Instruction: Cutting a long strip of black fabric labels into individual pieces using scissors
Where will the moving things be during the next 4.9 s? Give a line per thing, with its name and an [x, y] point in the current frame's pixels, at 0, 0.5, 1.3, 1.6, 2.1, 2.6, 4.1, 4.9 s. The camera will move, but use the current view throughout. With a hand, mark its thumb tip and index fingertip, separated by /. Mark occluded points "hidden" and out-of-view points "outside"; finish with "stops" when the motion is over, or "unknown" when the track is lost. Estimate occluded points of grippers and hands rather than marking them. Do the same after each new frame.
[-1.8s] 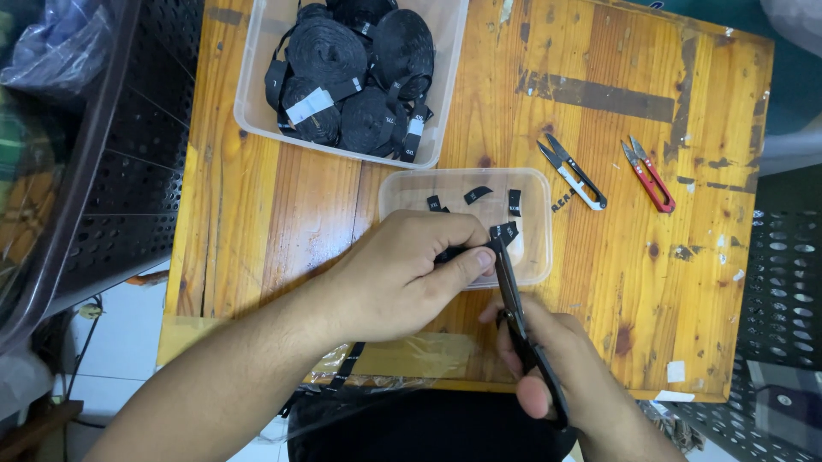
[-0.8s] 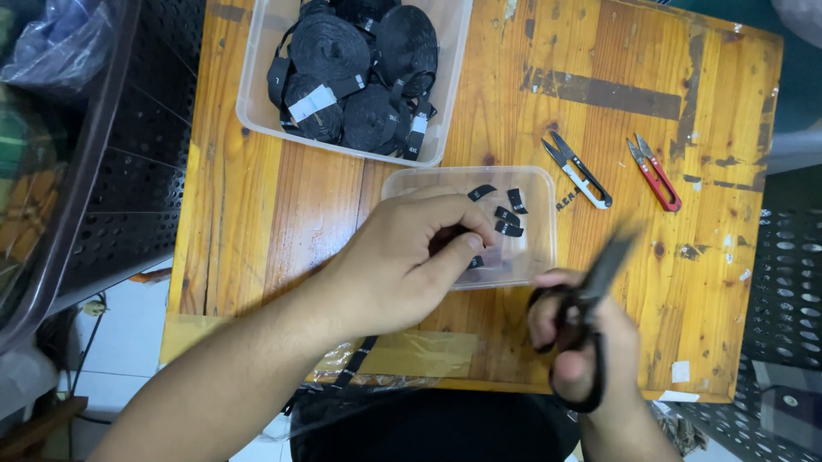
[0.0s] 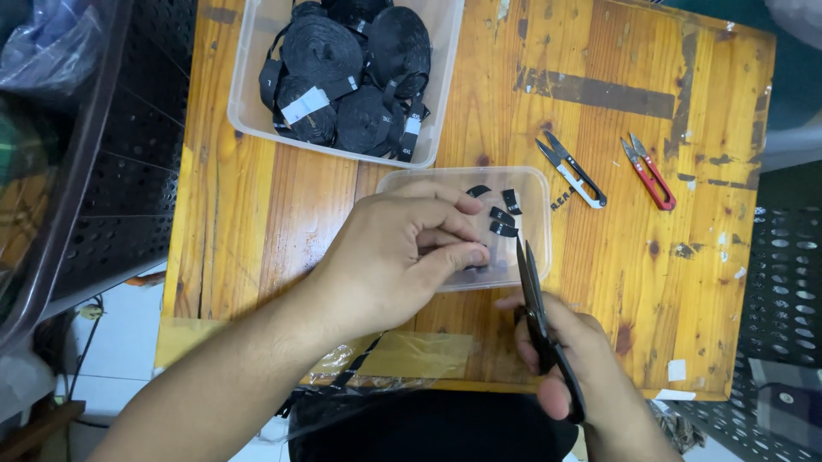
large black-handled scissors: [541, 329] [537, 331] [532, 331] [541, 331] [537, 330] [529, 338] [526, 329] [517, 324]
long black fabric label strip: [430, 249] [463, 222] [479, 238] [471, 228] [438, 233] [436, 225] [479, 241] [452, 244]
left hand: [479, 249]/[484, 245] [470, 219]/[472, 222] [453, 250]/[512, 214] [456, 237]/[481, 207] [461, 235]/[467, 238] [463, 226]/[475, 225] [471, 244]/[488, 234] [472, 248]/[472, 257]
right hand: [561, 395]/[502, 304] [555, 390]/[496, 302] [569, 401]/[490, 324] [571, 387]/[499, 314] [564, 388]/[496, 312] [521, 337]/[485, 337] [569, 395]/[482, 327] [546, 386]/[478, 324]

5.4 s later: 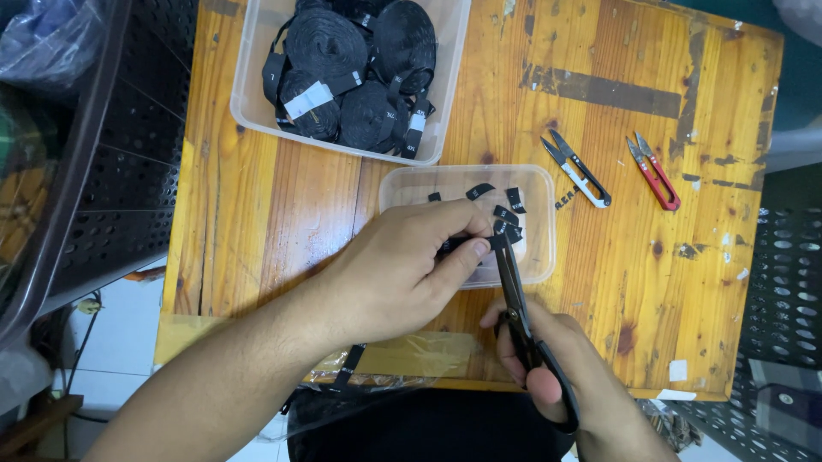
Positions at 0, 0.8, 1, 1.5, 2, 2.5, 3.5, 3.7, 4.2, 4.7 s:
large black-handled scissors: [519, 321] [521, 321] [535, 318] [526, 323] [532, 323] [602, 261] [665, 220] [664, 219] [600, 295] [539, 343]
long black fabric label strip: [455, 244] [453, 242] [460, 238] [485, 228] [448, 249] [474, 283] [497, 254] [502, 248] [457, 242] [458, 255]
left hand: [481, 248]/[475, 257] [481, 245]/[478, 254] [458, 235]/[487, 243] [480, 243]/[486, 206] [479, 256]/[489, 249] [511, 290]/[513, 300] [467, 271]/[485, 269] [503, 260]/[520, 270] [482, 242]/[491, 255] [494, 257]/[493, 271]
right hand: [553, 379]/[482, 327] [542, 371]/[487, 326] [576, 391]/[491, 316] [553, 392]/[487, 319] [556, 391]/[492, 311] [534, 294]/[545, 251] [567, 240]/[601, 195] [564, 237]/[600, 194] [603, 292]/[542, 276] [518, 352]/[491, 335]

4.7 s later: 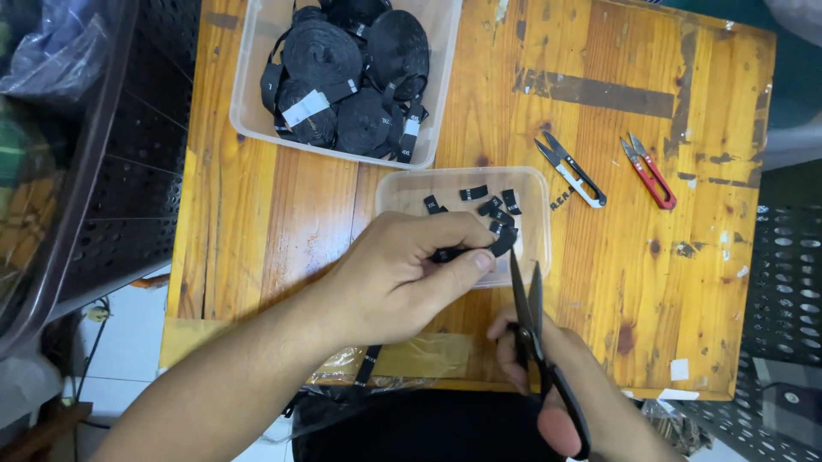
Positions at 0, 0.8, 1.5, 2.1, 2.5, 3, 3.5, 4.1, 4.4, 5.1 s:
large black-handled scissors: [534, 341] [523, 340] [511, 333] [508, 330] [509, 330] [523, 326] [516, 331] [514, 336] [510, 334] [505, 319]
long black fabric label strip: [450, 254] [446, 260] [443, 258] [443, 256] [443, 257] [466, 242] [444, 242] stops
left hand: [484, 256]/[484, 269] [482, 262]/[501, 275] [480, 257]/[480, 277] [479, 254]/[478, 278] [479, 257]/[477, 280] [450, 238]/[476, 263] [474, 242]/[480, 248] [476, 241]/[475, 260] [475, 248]/[476, 260] [474, 240]/[477, 246]
right hand: [514, 350]/[487, 334] [539, 384]/[478, 334] [522, 397]/[475, 322] [509, 388]/[478, 327] [498, 386]/[481, 328] [540, 395]/[481, 315] [534, 401]/[476, 321] [528, 401]/[476, 320] [520, 393]/[472, 314] [518, 376]/[473, 314]

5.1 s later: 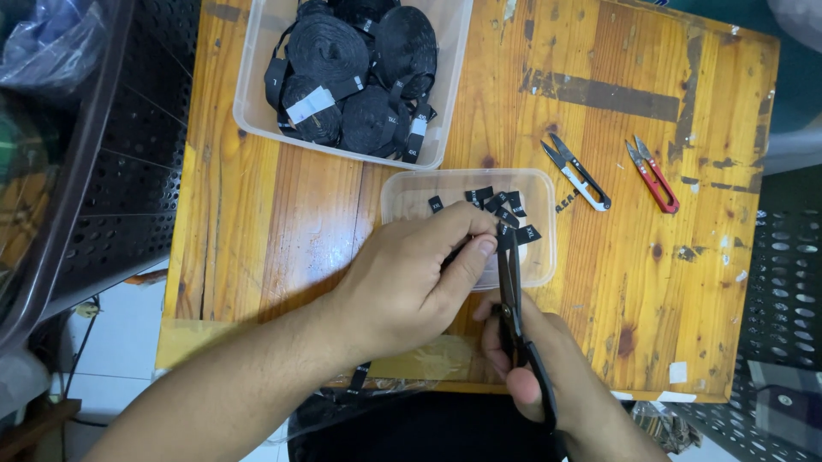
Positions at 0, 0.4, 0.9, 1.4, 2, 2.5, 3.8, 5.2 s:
large black-handled scissors: [514, 323] [512, 320] [510, 320] [554, 304] [610, 272] [667, 256] [537, 353] [521, 338]
long black fabric label strip: [455, 252] [455, 252] [453, 255] [481, 266] [501, 280] [508, 273] [500, 272] [457, 270]
left hand: [487, 245]/[489, 250] [484, 245]/[487, 250] [483, 246]/[486, 251] [465, 253]/[488, 258] [490, 272]/[510, 251] [494, 275]/[490, 277] [485, 274]/[481, 296] [485, 270]/[470, 291]
right hand: [530, 383]/[479, 317] [526, 382]/[478, 319] [506, 375]/[483, 321] [552, 366]/[506, 292] [522, 290]/[560, 249] [566, 269]/[619, 230] [516, 384]/[486, 334] [519, 398]/[493, 333]

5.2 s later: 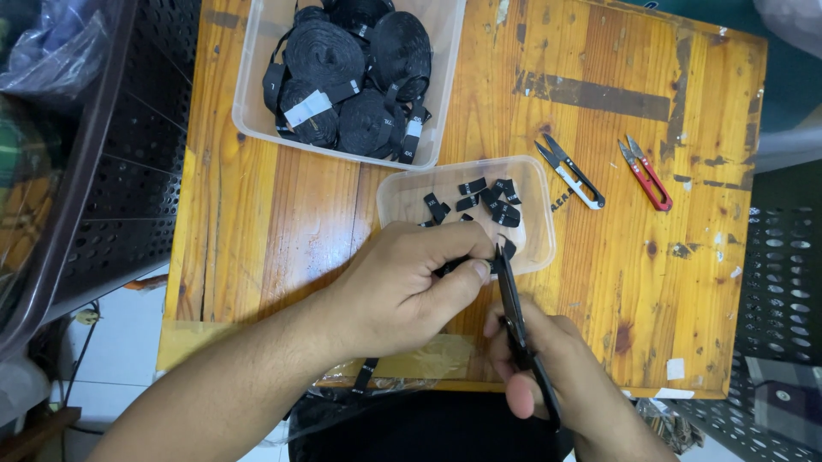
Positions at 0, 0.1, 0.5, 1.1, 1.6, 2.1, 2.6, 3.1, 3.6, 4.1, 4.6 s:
large black-handled scissors: [518, 334] [518, 334] [537, 323] [621, 272] [672, 257] [569, 334] [539, 347] [525, 325] [520, 323] [514, 323] [513, 320]
long black fabric label strip: [453, 266] [454, 266] [457, 262] [478, 288] [508, 276] [499, 259] [505, 267] [453, 264] stops
left hand: [480, 265]/[466, 286] [480, 265]/[465, 286] [481, 264]/[475, 280] [500, 293]/[478, 306] [494, 281]/[474, 301] [485, 260]/[485, 276] [493, 270]/[503, 275] [493, 260]/[505, 261] [492, 258]/[500, 263] [486, 256]/[493, 264] [488, 258]/[492, 266]
right hand: [516, 391]/[490, 330] [515, 395]/[491, 329] [561, 401]/[497, 315] [518, 289]/[568, 248] [563, 271]/[618, 235] [551, 312]/[518, 305] [522, 351]/[482, 319] [540, 391]/[485, 318] [529, 387]/[484, 321] [518, 381]/[482, 322] [512, 376]/[484, 321]

